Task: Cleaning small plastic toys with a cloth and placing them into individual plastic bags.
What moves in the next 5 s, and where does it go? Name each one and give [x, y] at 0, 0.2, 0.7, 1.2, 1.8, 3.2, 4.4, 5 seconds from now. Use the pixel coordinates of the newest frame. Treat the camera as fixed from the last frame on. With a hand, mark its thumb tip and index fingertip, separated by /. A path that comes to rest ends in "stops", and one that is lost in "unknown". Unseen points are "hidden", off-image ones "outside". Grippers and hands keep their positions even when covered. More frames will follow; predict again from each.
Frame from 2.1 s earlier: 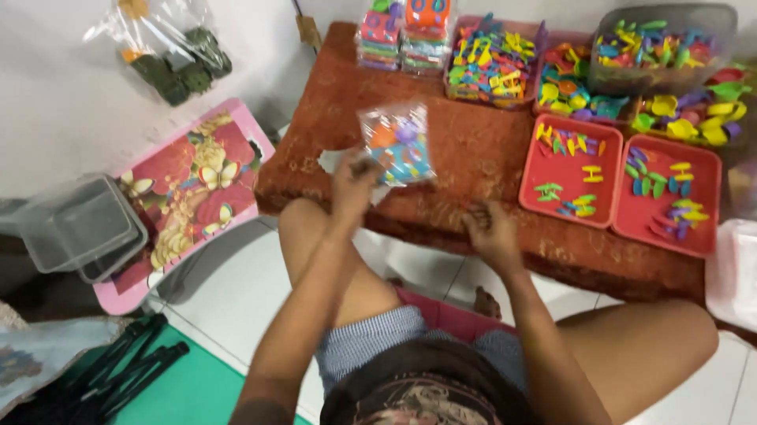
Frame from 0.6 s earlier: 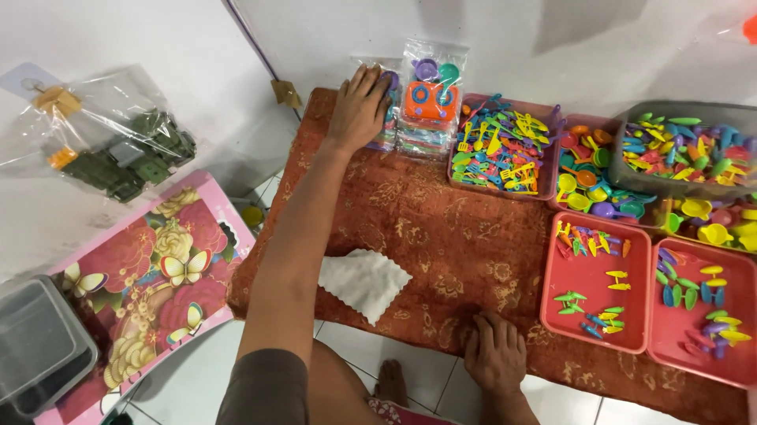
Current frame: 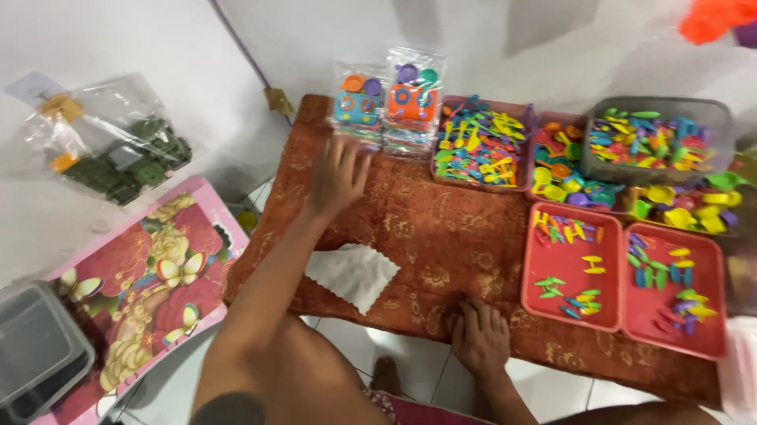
purple and white cloth: [352, 274] [347, 275] [350, 272] [394, 304] [471, 351] [461, 409] outside outside
yellow plastic toy stove: hidden hidden outside outside [694, 400] outside outside outside
left hand: [366, 156]/[361, 145] [390, 269]/[367, 246] [380, 281]/[375, 273] [369, 311]/[378, 296] [454, 354]/[459, 340] outside/[457, 408] outside/[462, 417] outside/[467, 412]
right hand: [462, 316]/[465, 301] [460, 310]/[462, 298] [542, 321]/[535, 316] outside [649, 378]/[677, 382] outside outside outside

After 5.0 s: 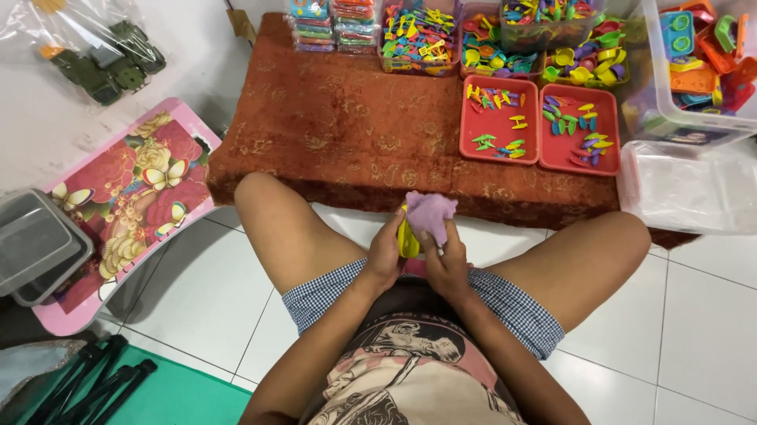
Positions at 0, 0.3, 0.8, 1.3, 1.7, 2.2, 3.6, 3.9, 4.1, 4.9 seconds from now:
purple and white cloth: [431, 216] [427, 212] [428, 214] [417, 213] [420, 213] [416, 224] [422, 221] [424, 221] [430, 227] [432, 227]
yellow plastic toy stove: [407, 235] [406, 227] [408, 221] [397, 223] [394, 222] [394, 218] [402, 224] [408, 213] [404, 203] [404, 222]
left hand: [400, 212]/[416, 202] [402, 214]/[399, 191] [430, 241]/[399, 194] [391, 217]/[400, 197] [369, 212]/[408, 210] [385, 214]/[394, 193] [389, 202]/[406, 180] [390, 205]/[404, 181] [395, 213]/[400, 179] [412, 229]/[406, 194]
right hand: [422, 232]/[423, 230] [425, 225]/[424, 218] [422, 234]/[423, 227] [415, 237]/[410, 229] [424, 233]/[417, 229] [399, 254]/[402, 238] [418, 246]/[410, 232] [417, 248]/[412, 235] [427, 239]/[428, 233] [399, 254]/[410, 237]

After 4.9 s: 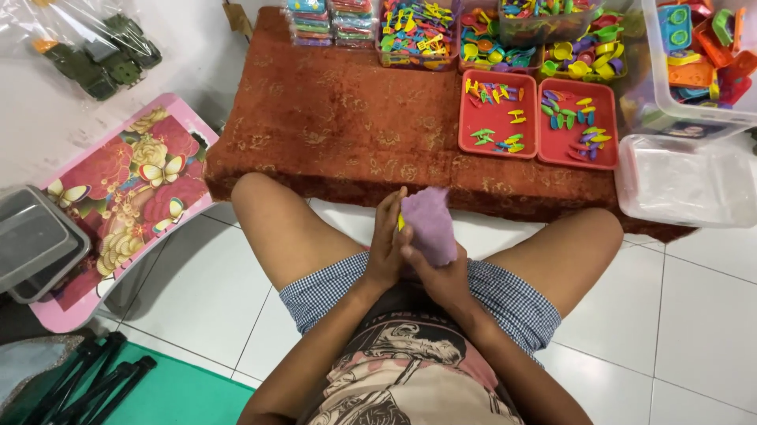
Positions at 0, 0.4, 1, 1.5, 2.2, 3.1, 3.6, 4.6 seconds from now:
purple and white cloth: [429, 224] [424, 224] [436, 219] [431, 222] [451, 216] [418, 217] [420, 220] [420, 226]
left hand: [410, 227]/[404, 192] [374, 211]/[395, 184] [387, 219]/[413, 193] [377, 210]/[408, 186] [371, 207]/[396, 184] [383, 207]/[402, 178] [380, 206]/[406, 184] [366, 203]/[402, 182]
right hand: [397, 253]/[408, 235] [409, 242]/[403, 222] [418, 231]/[408, 221] [414, 251]/[405, 235] [444, 225]/[446, 225] [421, 238]/[403, 235] [421, 244]/[407, 235] [407, 250]/[402, 244]

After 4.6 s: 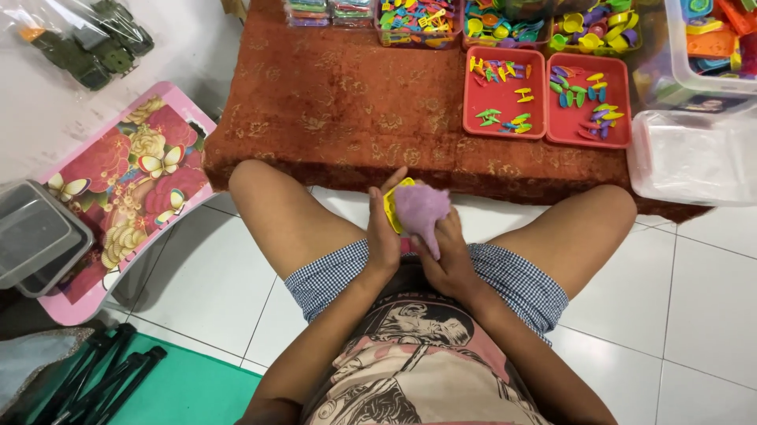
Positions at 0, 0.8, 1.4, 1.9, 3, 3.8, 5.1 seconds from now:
purple and white cloth: [422, 211] [418, 215] [422, 211] [422, 210] [442, 200] [425, 202] [432, 197]
yellow plastic toy stove: [396, 207] [400, 195] [397, 210] [396, 209] [400, 210] [401, 220] [406, 218]
left hand: [366, 190]/[402, 167] [375, 198]/[404, 169] [372, 200]/[399, 171] [372, 200]/[397, 173] [377, 204]/[400, 172] [383, 202]/[402, 176] [389, 201]/[410, 178]
right hand: [409, 237]/[403, 230] [405, 244]/[399, 232] [411, 234]/[402, 224] [410, 238]/[399, 227] [425, 222]/[416, 212] [413, 226]/[402, 217] [416, 216]/[410, 217]

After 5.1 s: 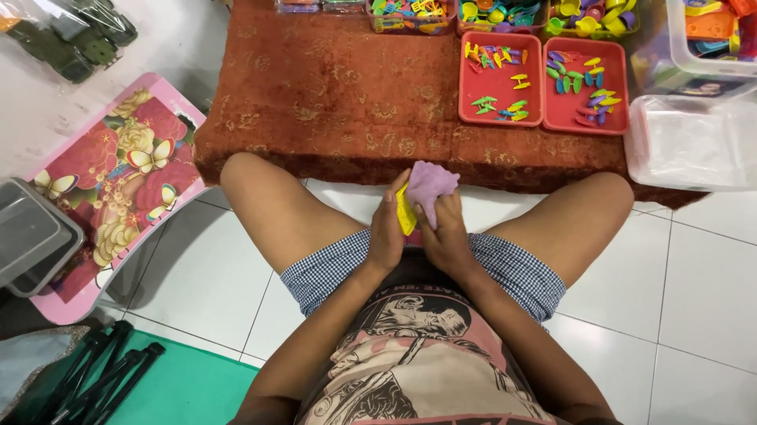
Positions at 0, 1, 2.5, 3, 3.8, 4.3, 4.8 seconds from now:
purple and white cloth: [431, 188] [456, 193] [429, 203] [447, 197] [414, 220] [405, 230] [414, 211]
yellow plastic toy stove: [405, 210] [428, 197] [387, 205] [393, 200] [388, 191] [389, 193] [392, 216]
left hand: [386, 193]/[407, 169] [411, 221]/[425, 175] [421, 209]/[408, 191] [420, 209]/[413, 188] [361, 193]/[399, 171] [354, 172]/[398, 164] [389, 171]/[413, 178]
right hand: [414, 208]/[408, 209] [443, 189]/[452, 190] [446, 205]/[445, 189] [457, 197]/[454, 181] [421, 233]/[399, 216] [419, 235]/[395, 217] [405, 225]/[398, 215]

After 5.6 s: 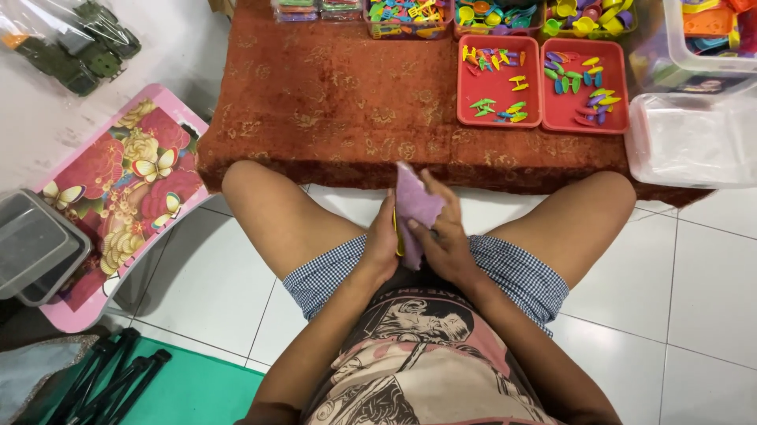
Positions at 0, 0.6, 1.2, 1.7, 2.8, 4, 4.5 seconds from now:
purple and white cloth: [415, 210] [412, 210] [443, 200] [426, 196] [409, 207] stops
yellow plastic toy stove: [396, 231] [393, 226] [402, 222] [406, 220] [401, 234] [390, 225] [393, 225]
left hand: [392, 185]/[414, 194] [382, 189]/[411, 194] [373, 192]/[403, 182] [386, 188]/[413, 179] [378, 181]/[407, 191] [360, 186]/[393, 175] [375, 197]/[398, 191]
right hand: [409, 221]/[406, 213] [404, 226]/[397, 214] [442, 211]/[435, 202] [424, 213]/[417, 198] [409, 229]/[400, 213] [411, 226]/[403, 209] [401, 228]/[396, 210]

